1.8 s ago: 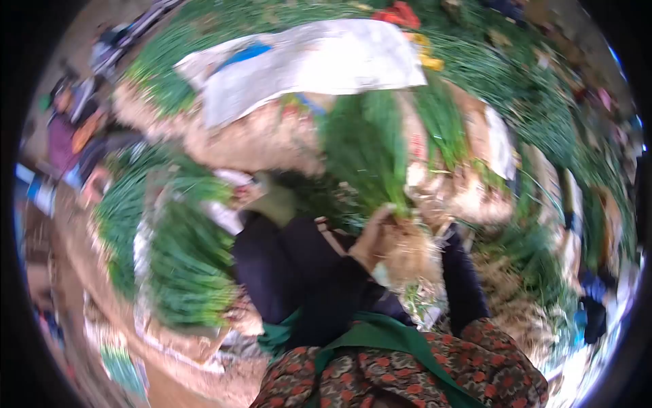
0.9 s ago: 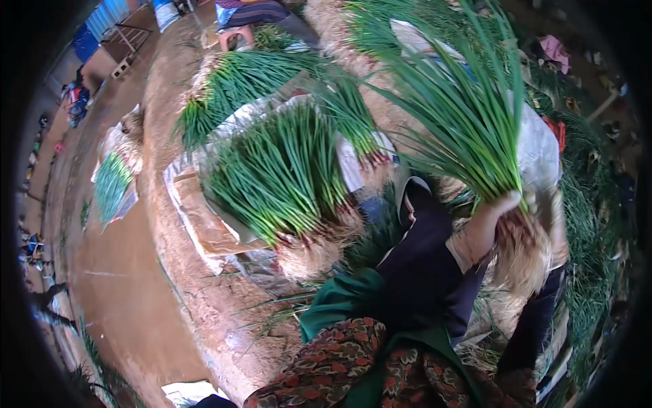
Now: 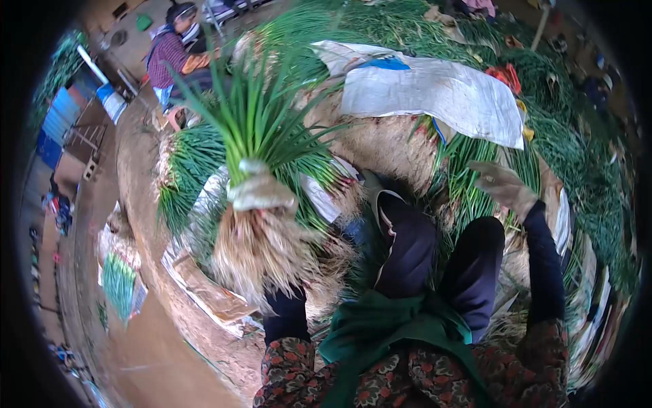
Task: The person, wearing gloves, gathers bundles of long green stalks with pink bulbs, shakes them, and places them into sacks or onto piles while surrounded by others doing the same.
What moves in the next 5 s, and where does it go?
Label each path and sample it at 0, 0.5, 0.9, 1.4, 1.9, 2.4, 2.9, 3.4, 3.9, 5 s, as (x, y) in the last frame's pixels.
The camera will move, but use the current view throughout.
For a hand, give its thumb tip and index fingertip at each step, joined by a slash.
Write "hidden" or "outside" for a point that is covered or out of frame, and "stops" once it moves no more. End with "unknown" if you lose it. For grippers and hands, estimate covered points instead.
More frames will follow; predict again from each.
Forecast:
large bundle of green onions: (253, 163) (256, 182) (275, 175) (269, 226) hidden hidden hidden hidden hidden hidden
left hand: (232, 211)/(239, 191) (259, 250)/(273, 227) (314, 206)/(318, 206) (290, 246)/(280, 233) (290, 219)/(290, 213) (298, 220)/(296, 213) (461, 156)/(458, 153) (513, 223)/(515, 225) (500, 228)/(503, 232) (501, 229)/(503, 235)
right hand: (480, 186)/(473, 166) (317, 185)/(316, 182) (288, 190)/(308, 164) (298, 233)/(303, 214) (297, 209)/(301, 206) (541, 235)/(538, 232) (514, 236)/(515, 234) (535, 226)/(537, 229) stops

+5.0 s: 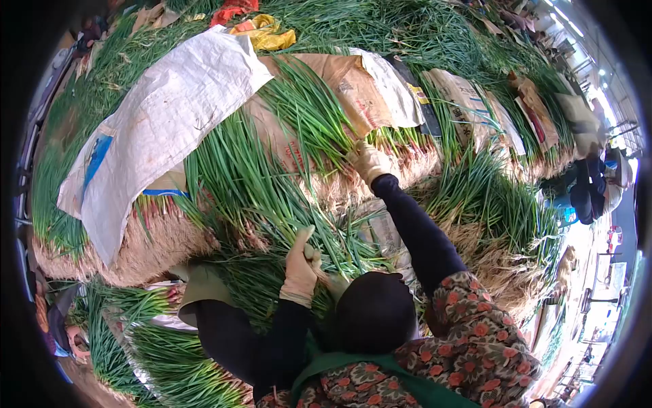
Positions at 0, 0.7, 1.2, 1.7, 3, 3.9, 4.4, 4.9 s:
handful of green onions: (280, 219) (281, 208) (277, 220) (291, 216) hidden (269, 213) (270, 197) (285, 209)
left hand: (301, 234)/(312, 229) (298, 235)/(307, 227) (296, 239)/(307, 232) (310, 240)/(321, 233) (320, 261)/(324, 253) (288, 228)/(300, 221) (305, 229)/(311, 217) (310, 236)/(315, 241)
right hand: (348, 159)/(354, 155) (349, 174)/(352, 169) (311, 213)/(311, 208) (353, 254)/(350, 244) (536, 275)/(548, 266) (382, 179)/(380, 170) (338, 192)/(346, 190) (304, 223)/(309, 218)

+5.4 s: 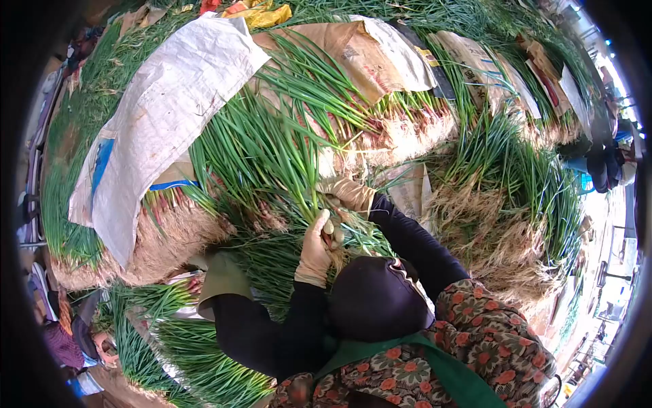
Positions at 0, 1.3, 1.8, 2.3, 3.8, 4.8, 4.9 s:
handful of green onions: (301, 189) (299, 198) (292, 184) (272, 183) (272, 183) (275, 184) (279, 183)
left hand: (317, 212)/(323, 224) (324, 217)/(332, 216) (326, 202)/(331, 197) (306, 207)/(311, 194) (303, 200)/(313, 193) (316, 207)/(323, 205) (322, 205)/(327, 205)
right hand: (323, 187)/(318, 191) (329, 196)/(330, 197) (565, 227)/(572, 216) (381, 136)/(381, 135) (341, 165)/(344, 157) (335, 214)/(331, 210) (334, 223)/(330, 220)

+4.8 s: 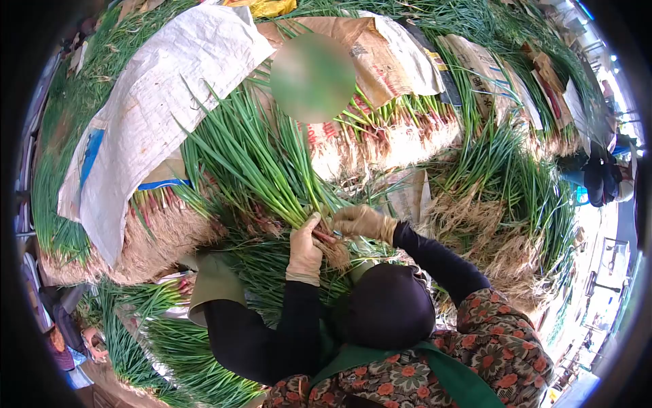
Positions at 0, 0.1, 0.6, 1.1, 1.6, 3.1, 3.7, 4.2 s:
handful of green onions: (273, 189) (278, 187) (259, 179) (275, 188) (283, 176) (279, 187) (286, 185) (277, 185)
left hand: (316, 215)/(323, 213) (323, 214)/(328, 213) (297, 211)/(281, 203) (312, 212)/(319, 199) (324, 202)/(332, 193) (310, 206)/(321, 202) (327, 215)/(338, 209) (308, 208)/(319, 198)
right hand: (335, 223)/(331, 217) (334, 232)/(330, 228) (545, 213)/(543, 208) (471, 198)/(470, 189) (364, 167)/(368, 160) (370, 132)/(374, 128) (325, 181)/(318, 191) (365, 137)/(364, 132)

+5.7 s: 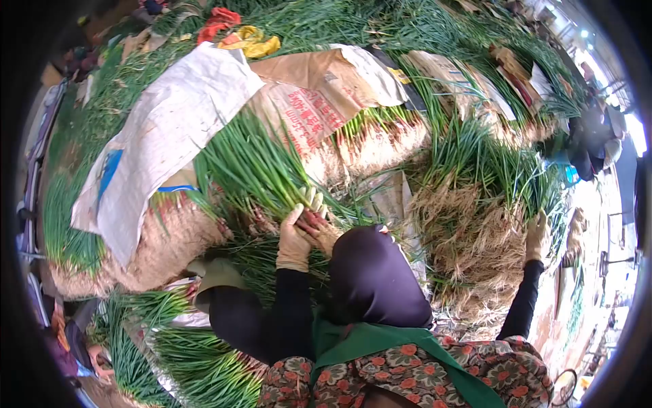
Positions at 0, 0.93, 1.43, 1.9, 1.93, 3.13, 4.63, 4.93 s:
handful of green onions: (275, 182) (201, 244) (183, 229) (182, 262) (182, 261) (143, 390) (160, 315) (188, 339)
single green onion stalk: (306, 175) (165, 194) (116, 305) hidden hidden hidden hidden hidden
left hand: (299, 206)/(307, 192) (248, 243)/(262, 233) (267, 229)/(265, 215) (199, 252)/(196, 225) (202, 252)/(197, 225) (156, 374)/(148, 364) (178, 313)/(178, 313) (196, 324)/(195, 322)
right hand: (536, 219)/(540, 210) (255, 255)/(255, 241) (163, 314)/(156, 300) (222, 257)/(218, 236) (228, 259)/(225, 239) (260, 294)/(265, 296) (186, 292)/(187, 289) (175, 290)/(171, 284)

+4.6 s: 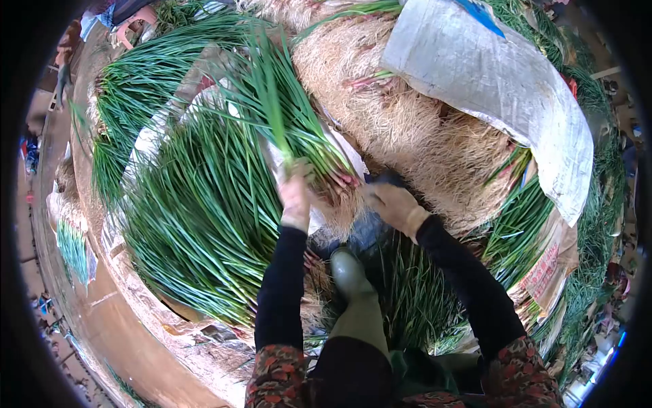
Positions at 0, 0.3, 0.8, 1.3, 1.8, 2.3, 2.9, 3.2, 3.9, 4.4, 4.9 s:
handful of green onions: (277, 128) (258, 193) hidden hidden hidden hidden hidden hidden hidden hidden hidden
small bundle of green onions: (311, 138) (305, 139) (301, 149) (201, 225) (230, 271) (217, 283) (219, 267) hidden hidden hidden hidden
left hand: (300, 166)/(295, 161) (295, 204)/(296, 199) (318, 182)/(321, 186) (224, 276)/(229, 276) (226, 322)/(234, 315) (214, 338)/(199, 328) (215, 303)/(193, 294) (243, 292)/(213, 273) (243, 283)/(224, 266) stops
right hand: (369, 200)/(366, 191) (349, 160)/(351, 147) (332, 178)/(334, 170) (245, 261)/(249, 225) (270, 308)/(280, 292) (254, 295)/(257, 283) (262, 288)/(271, 285) (270, 295)/(282, 290) (172, 210)/(175, 207) (175, 206)/(176, 205) (137, 221)/(132, 219)

